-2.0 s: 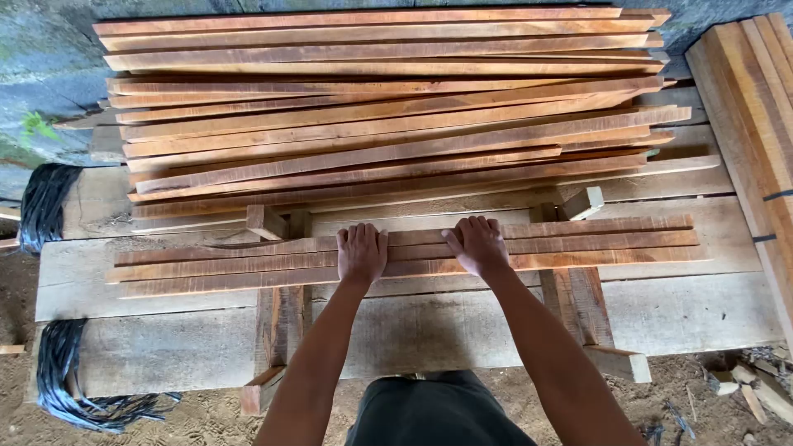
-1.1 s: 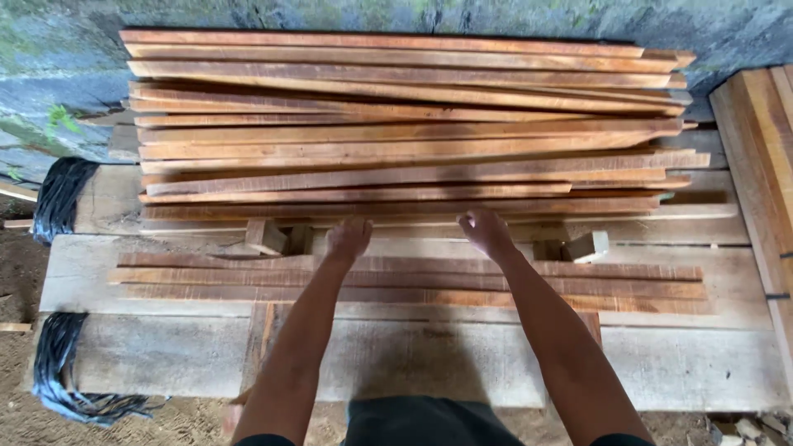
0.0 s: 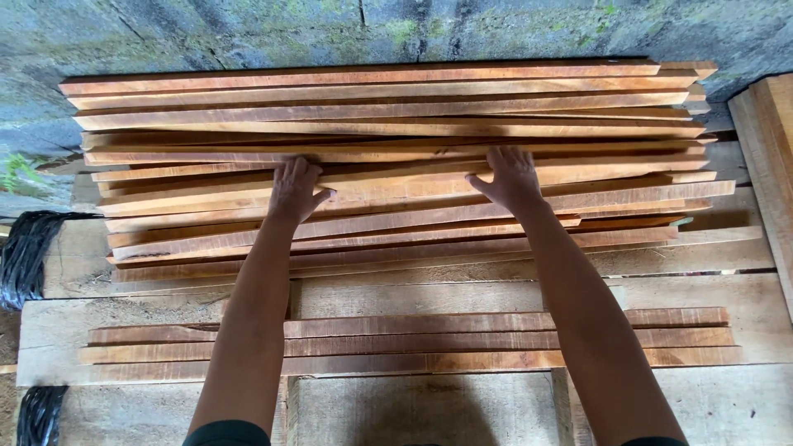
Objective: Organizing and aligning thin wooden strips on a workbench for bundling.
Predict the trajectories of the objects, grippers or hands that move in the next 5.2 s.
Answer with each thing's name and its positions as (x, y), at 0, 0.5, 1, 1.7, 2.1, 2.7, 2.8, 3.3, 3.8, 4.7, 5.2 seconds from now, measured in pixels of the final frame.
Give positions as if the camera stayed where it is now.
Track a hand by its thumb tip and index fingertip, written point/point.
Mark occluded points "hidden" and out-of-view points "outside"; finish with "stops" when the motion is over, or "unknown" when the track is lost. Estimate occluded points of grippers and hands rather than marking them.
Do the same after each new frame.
golden wooden strip with a dark knot: hidden (402, 163) (405, 172) (408, 188) (405, 203) (403, 271) (404, 282) (403, 288) (404, 285) stops
orange wooden strip: (403, 173) (399, 191) (396, 211) stops
left hand: (332, 195)/(319, 172) (313, 204)/(300, 187) (313, 191)/(305, 171) (323, 207)/(313, 190) (309, 221)/(301, 207) (304, 294)/(280, 271) (303, 308)/(277, 284) (321, 308)/(303, 286) (328, 302)/(315, 281) (325, 305)/(318, 285) (403, 305)/(389, 285)
right hand: (471, 178)/(492, 165) (493, 185)/(494, 170) (486, 178)/(491, 154) (483, 192)/(492, 172) (492, 208)/(499, 191) (503, 290)/(519, 260) (505, 298)/(519, 271) (486, 305)/(493, 284) (487, 306)/(493, 281) (485, 306)/(492, 284) (423, 309)/(439, 290)

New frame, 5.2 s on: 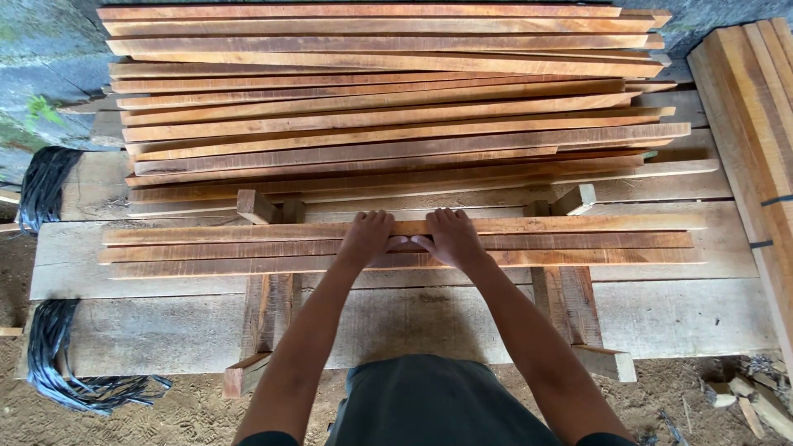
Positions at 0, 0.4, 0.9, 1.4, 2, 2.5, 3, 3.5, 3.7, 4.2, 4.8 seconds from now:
golden wooden strip with a dark knot: (404, 228) (402, 224) (400, 223) (392, 210) stops
orange wooden strip: (403, 134) (403, 134) (403, 134) (403, 134) (403, 134) (389, 116) (392, 138) (387, 127) (397, 124) (392, 132) (382, 140)
pinkish-brown rough-sawn wooden strip: (413, 149) (413, 149) (413, 149) (413, 149) (413, 149) (404, 132) (404, 141) (404, 148) (404, 148) (404, 148) hidden
left hand: (398, 242)/(385, 224) (346, 240)/(324, 226) (351, 222)/(332, 233) (337, 210)/(322, 238) (313, 151)/(306, 137) (329, 143)/(318, 140) (321, 168)/(314, 149) (321, 160)/(310, 138) (318, 157)/(310, 137) (336, 159)/(319, 148) (320, 144)/(310, 138)
right hand: (418, 240)/(433, 224) (480, 237)/(496, 224) (444, 226)/(470, 233) (439, 215)/(468, 232) (457, 149)/(461, 122) (457, 142)/(467, 130) (462, 158)/(469, 137) (472, 152)/(478, 132) (470, 147)/(479, 129) (457, 151)/(465, 133) (467, 131)/(472, 121)

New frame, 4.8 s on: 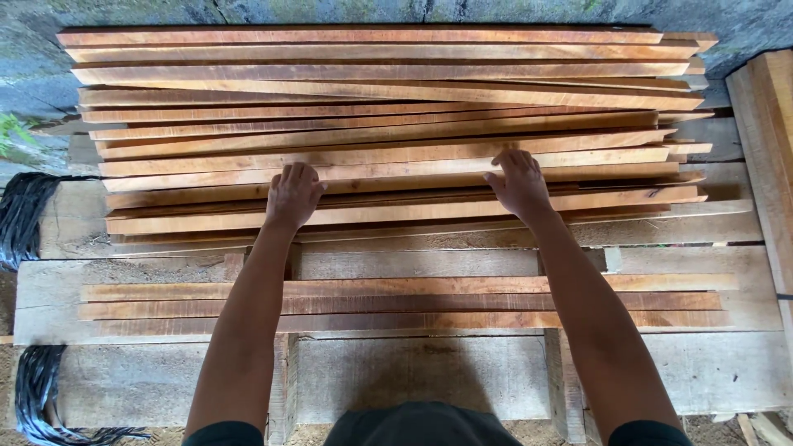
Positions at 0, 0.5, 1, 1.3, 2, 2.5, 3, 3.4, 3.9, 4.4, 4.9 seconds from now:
golden wooden strip with a dark knot: (406, 286) (406, 286) (406, 286) (406, 286) (406, 286) (406, 286) (406, 286) (406, 286) (406, 286) (397, 274) (398, 265)
orange wooden strip with a pointed tip: (389, 154) (393, 158) (395, 172) (404, 206) (387, 267) (387, 294) (391, 292) (392, 292) (391, 290) (394, 286) (393, 294)
left hand: (324, 187)/(313, 180) (330, 175)/(316, 157) (328, 188)/(312, 164) (330, 217)/(316, 199) (309, 272)/(296, 259) (316, 308)/(306, 286) (307, 302)/(307, 283) (311, 300)/(306, 284) (375, 300)/(358, 256) (391, 301)/(372, 261) (346, 303)/(336, 281)
right hand: (488, 176)/(495, 165) (474, 170)/(482, 146) (495, 182)/(509, 167) (496, 223)/(512, 189) (508, 279)/(518, 261) (488, 307)/(499, 287) (499, 304)/(502, 285) (500, 300)/(504, 290) (460, 304)/(470, 259) (448, 303)/(459, 260) (465, 306)/(472, 284)

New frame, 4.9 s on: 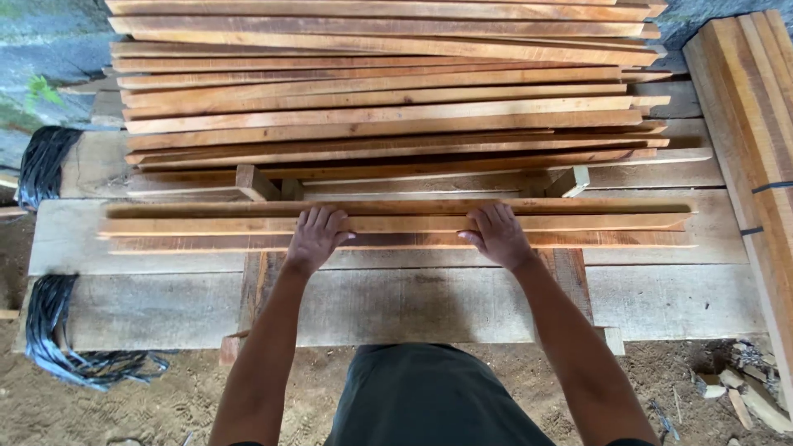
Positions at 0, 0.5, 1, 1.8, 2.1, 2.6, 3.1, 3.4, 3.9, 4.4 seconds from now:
orange wooden strip with a pointed tip: (396, 224) (397, 233) (394, 234) (398, 216) (398, 215) (403, 219) (405, 217) (407, 215) (416, 190) (395, 174)
left hand: (354, 234)/(345, 213) (346, 245)/(342, 224) (344, 242)/(338, 226) (339, 225)/(332, 202) (339, 222)/(332, 200) (320, 197)/(311, 197) (332, 223)/(324, 200) (329, 221)/(326, 206) (320, 198)/(313, 186) (341, 161)/(334, 158)
right hand: (462, 232)/(468, 214) (467, 244)/(474, 225) (474, 237)/(479, 224) (476, 222)/(484, 197) (474, 220)/(481, 196) (483, 203)/(492, 188) (474, 220)/(480, 196) (470, 222)/(474, 207) (487, 187)/(496, 181) (474, 158)/(478, 156)

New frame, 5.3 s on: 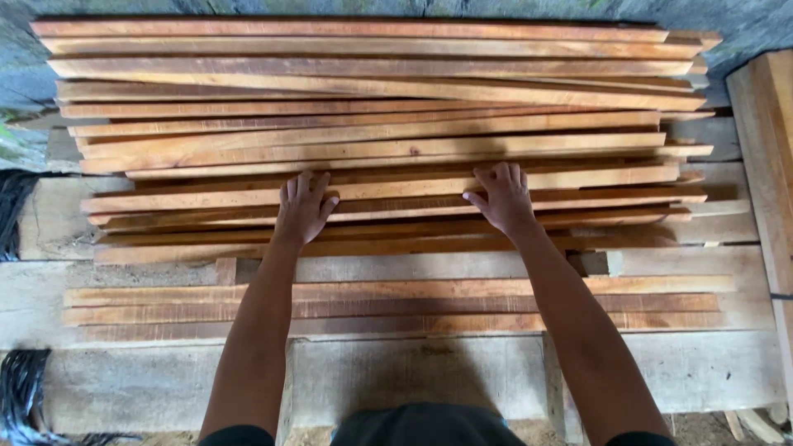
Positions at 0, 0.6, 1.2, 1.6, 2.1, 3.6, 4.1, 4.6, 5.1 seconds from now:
pale cream wooden strip: (390, 187) (389, 212) (397, 327) (402, 346) (402, 339) (402, 325) (390, 323) (399, 333) (399, 333)
left hand: (337, 198)/(326, 178) (326, 222)/(307, 200) (322, 314)/(307, 292) (328, 339)/(322, 314) (313, 332)/(310, 313) (373, 280)/(364, 290) (381, 281)/(369, 302) (372, 277)/(364, 291) (369, 238)/(359, 248)
right hand: (469, 196)/(478, 174) (484, 214)/(492, 195) (510, 319)/(527, 291) (499, 334)/(511, 312) (512, 327)/(518, 316) (412, 297)/(438, 300) (401, 287)/(428, 298) (417, 274)/(434, 289) (440, 228)/(446, 230)

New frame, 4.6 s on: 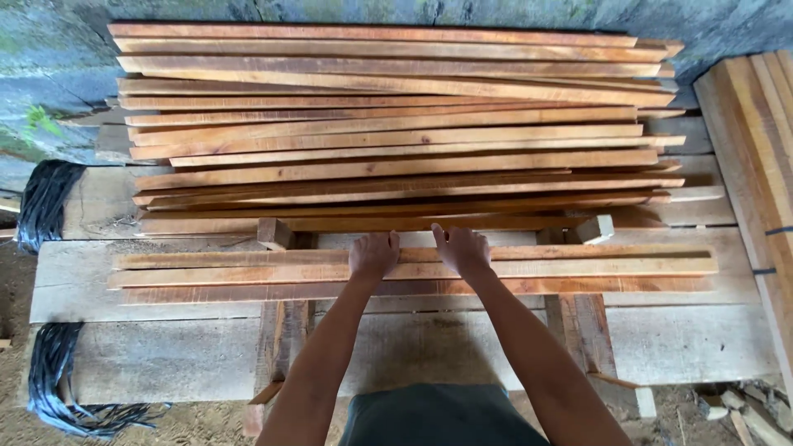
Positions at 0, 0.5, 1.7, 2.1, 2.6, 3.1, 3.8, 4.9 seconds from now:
reddish wooden strip: (374, 33) (374, 33) (383, 84) (387, 108) (396, 123) (405, 162) (413, 292) (413, 284)
left hand: (392, 233)/(384, 252) (388, 203)/(378, 215) (328, 101)/(327, 80) (327, 126)/(324, 100) (317, 134)/(307, 123) (333, 174)/(312, 152) (341, 306)/(329, 286) (351, 296)/(329, 260)
right hand: (433, 228)/(447, 247) (452, 191)/(457, 197) (491, 99)/(498, 79) (499, 110)/(499, 89) (513, 125)/(513, 102) (521, 174)/(540, 151) (520, 299)/(531, 278) (504, 297)/(524, 269)

